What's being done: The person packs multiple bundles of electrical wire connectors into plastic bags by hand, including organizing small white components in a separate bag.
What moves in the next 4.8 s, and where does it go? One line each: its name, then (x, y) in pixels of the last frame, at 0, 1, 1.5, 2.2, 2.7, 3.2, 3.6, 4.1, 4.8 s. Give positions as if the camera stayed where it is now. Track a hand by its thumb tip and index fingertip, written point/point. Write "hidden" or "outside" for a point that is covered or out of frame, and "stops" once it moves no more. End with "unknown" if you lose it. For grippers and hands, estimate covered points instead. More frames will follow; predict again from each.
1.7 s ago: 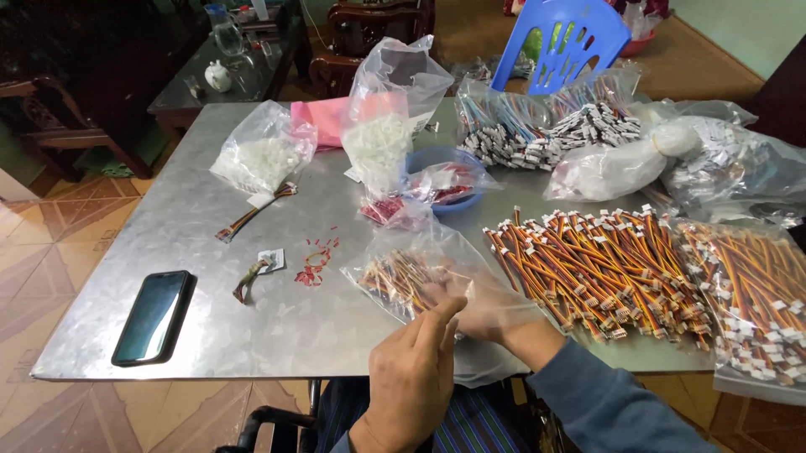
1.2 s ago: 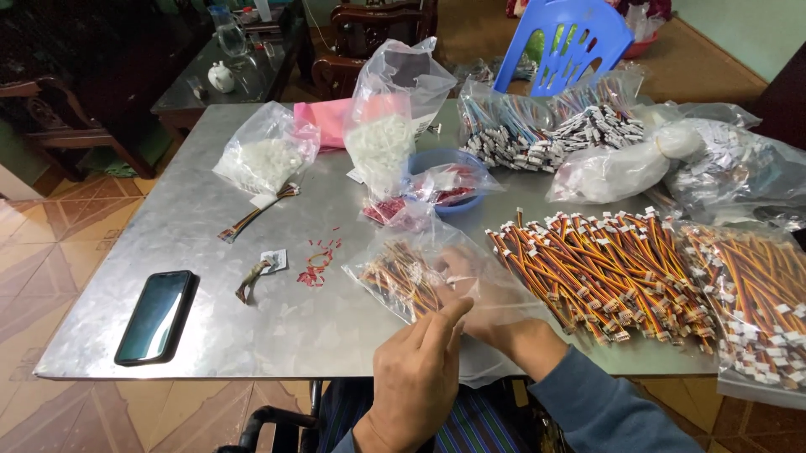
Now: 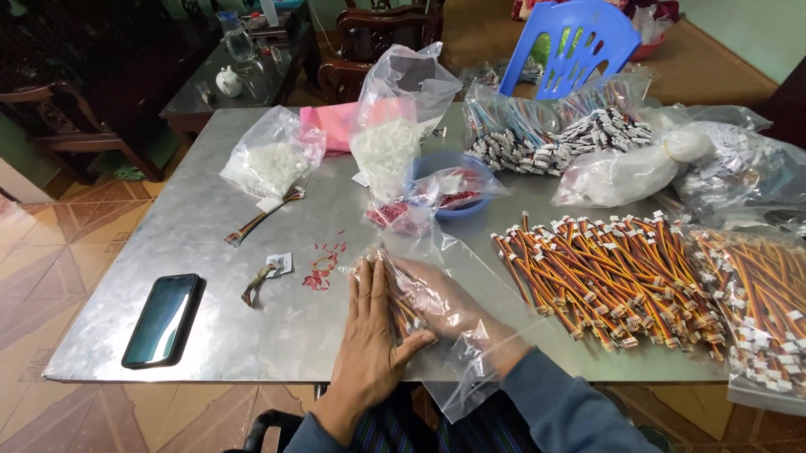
clear zip bag for wires: (443, 315) (423, 292) (386, 297) stops
bundle of orange connector wires: (401, 299) (376, 279) (365, 288) stops
bundle of orange connector wires: hidden (539, 269) (539, 269) (525, 276) (523, 273) (506, 267) (491, 271) (493, 274) (481, 276)
left hand: (432, 330)/(376, 261) (413, 300)/(363, 250) (564, 327)/(514, 286) (563, 271)/(529, 267) (541, 270)/(504, 263) (530, 262)/(504, 272) (507, 269)/(489, 266) (504, 273)/(486, 267) (500, 275)/(486, 263)
right hand: (405, 303)/(386, 255) (485, 326)/(468, 295) (574, 283)/(611, 260) (542, 274)/(539, 262) (546, 276)/(549, 263) (523, 288)/(517, 249) (539, 288)/(532, 255) (534, 290)/(526, 250) (546, 292)/(544, 270)

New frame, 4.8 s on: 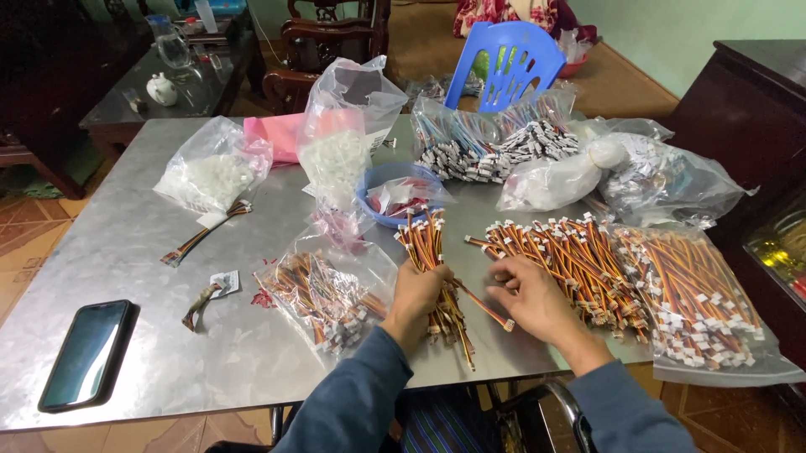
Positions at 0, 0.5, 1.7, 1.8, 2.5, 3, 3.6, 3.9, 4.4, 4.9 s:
bundle of orange connector wires: (433, 279) (448, 293) (482, 275) (475, 276) (466, 270) (499, 287) (498, 309) (507, 326) (500, 343) (478, 378)
left hand: (452, 277)/(438, 266) (467, 261)/(459, 277) (495, 288)/(483, 281) (494, 288)/(485, 282) (482, 275)/(478, 260) (519, 317)/(510, 321) (527, 338)/(506, 331) (546, 360)/(531, 339) (523, 363)/(513, 370) (521, 393)/(513, 399)
right hand: (494, 291)/(491, 270) (484, 304)/(472, 308) (453, 299)/(452, 207) (447, 309)/(444, 221) (460, 297)/(502, 191) (467, 268)/(488, 229) (477, 284)/(487, 213) (492, 252)/(493, 250) (480, 281)/(484, 276) (506, 376)/(481, 332)

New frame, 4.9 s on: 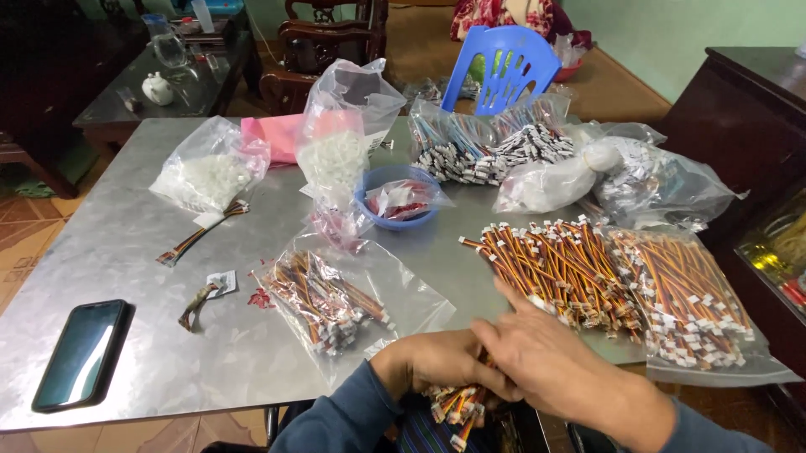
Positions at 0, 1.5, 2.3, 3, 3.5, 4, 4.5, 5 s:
clear zip bag for wires: (340, 307) (340, 306) (365, 287) (375, 304) (378, 314) (374, 307) (401, 314) (401, 318)
bundle of orange connector wires: (476, 377) (403, 350) (375, 290) (347, 300) (359, 312) (367, 292) (383, 305) (380, 311)
left hand: (518, 394)/(510, 399) (382, 300)/(366, 320) (421, 333)/(423, 339) (356, 338)/(294, 276) (356, 366)/(309, 271) (328, 327)/(311, 317) (316, 280)/(313, 242) (341, 314)/(310, 267)
right hand: (503, 377)/(479, 333) (432, 372)/(420, 352) (409, 303)/(408, 286) (385, 314)/(363, 279) (321, 284)/(348, 269) (356, 276)/(372, 285) (365, 292)/(394, 288) (359, 297)/(384, 289)

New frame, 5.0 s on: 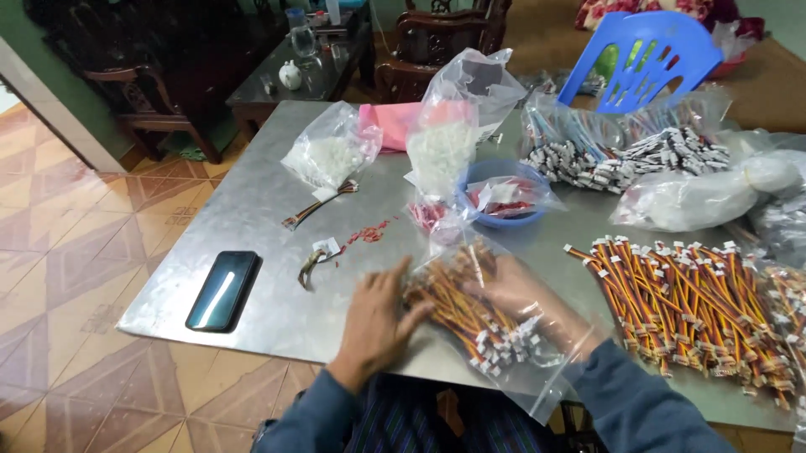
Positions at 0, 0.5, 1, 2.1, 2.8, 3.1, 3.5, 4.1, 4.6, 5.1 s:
clear zip bag for wires: (494, 317) (482, 322) (481, 315) (485, 309) (484, 299) (477, 275) (466, 311) (478, 307) (477, 309) (463, 325)
bundle of orange connector wires: (469, 306) (450, 311) (447, 312) hidden hidden hidden hidden hidden hidden hidden
left hand: (431, 301)/(406, 251) (402, 291)/(408, 262) (425, 301)/(418, 258) (482, 367)/(479, 363) (410, 281)/(409, 298) (397, 250)/(394, 257) (489, 390)/(475, 384) (440, 314)/(414, 253) (432, 300)/(415, 250) (433, 297)/(429, 264)
right hand: (450, 288)/(473, 285) (465, 302)/(455, 286) (456, 301)/(437, 265) (578, 281)/(575, 300) (580, 228)/(577, 261) (568, 186)/(559, 208) (561, 272)/(553, 285) (498, 304)/(495, 258) (469, 295)/(455, 260) (451, 292)/(435, 270)

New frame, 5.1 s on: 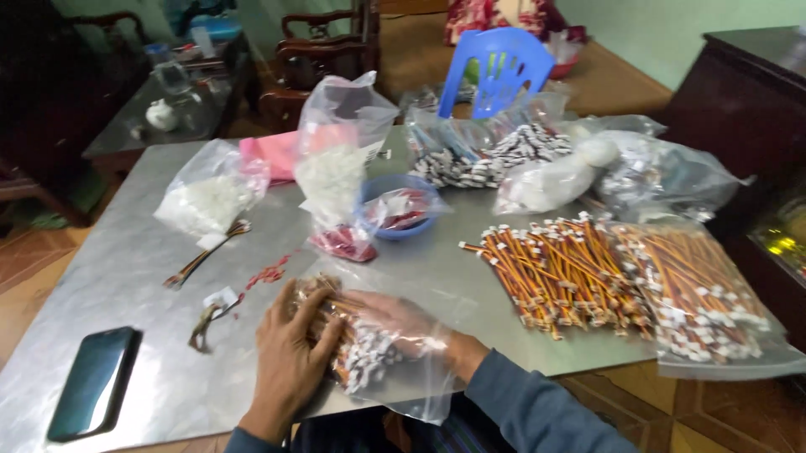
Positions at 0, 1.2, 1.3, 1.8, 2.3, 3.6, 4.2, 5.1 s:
clear zip bag for wires: (371, 342) (328, 323) stops
bundle of orange connector wires: (523, 277) (503, 288) (502, 289) (492, 287) (476, 285) (476, 278) (474, 275) (467, 257)
left hand: (338, 322)/(332, 289) (511, 284)/(467, 272) (508, 287)/(463, 274) (515, 261)/(481, 272) (504, 275)/(487, 269) (492, 284)/(458, 271) (484, 273)/(452, 256) (489, 248)/(463, 235)
right hand: (354, 313)/(338, 294) (537, 273)/(547, 261) (529, 278)/(542, 268) (503, 281)/(500, 262) (498, 296)/(488, 262) (505, 294)/(509, 275) (483, 289)/(493, 262) (504, 290)/(496, 277)

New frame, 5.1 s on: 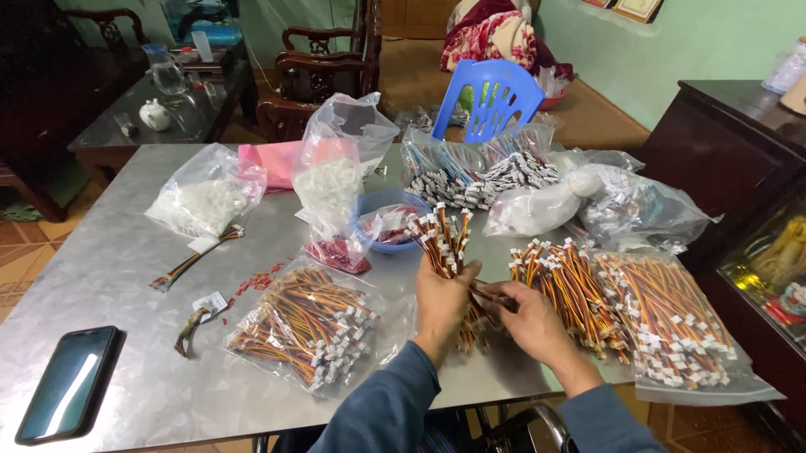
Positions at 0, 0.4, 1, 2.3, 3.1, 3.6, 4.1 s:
bundle of orange connector wires: (453, 271) (442, 260) (474, 285) (468, 288) (494, 300) (464, 285) (475, 290)
left hand: (475, 262)/(451, 249) (472, 243)/(445, 242) (498, 299)/(476, 283) (491, 292)/(477, 279) (492, 311)/(488, 303) (495, 295)/(483, 287) (503, 307)/(495, 295)
right hand: (487, 304)/(480, 291) (510, 287)/(492, 277) (457, 282)/(465, 212) (499, 280)/(517, 216) (480, 254)/(465, 255) (508, 250)/(505, 268) (475, 306)/(486, 223)

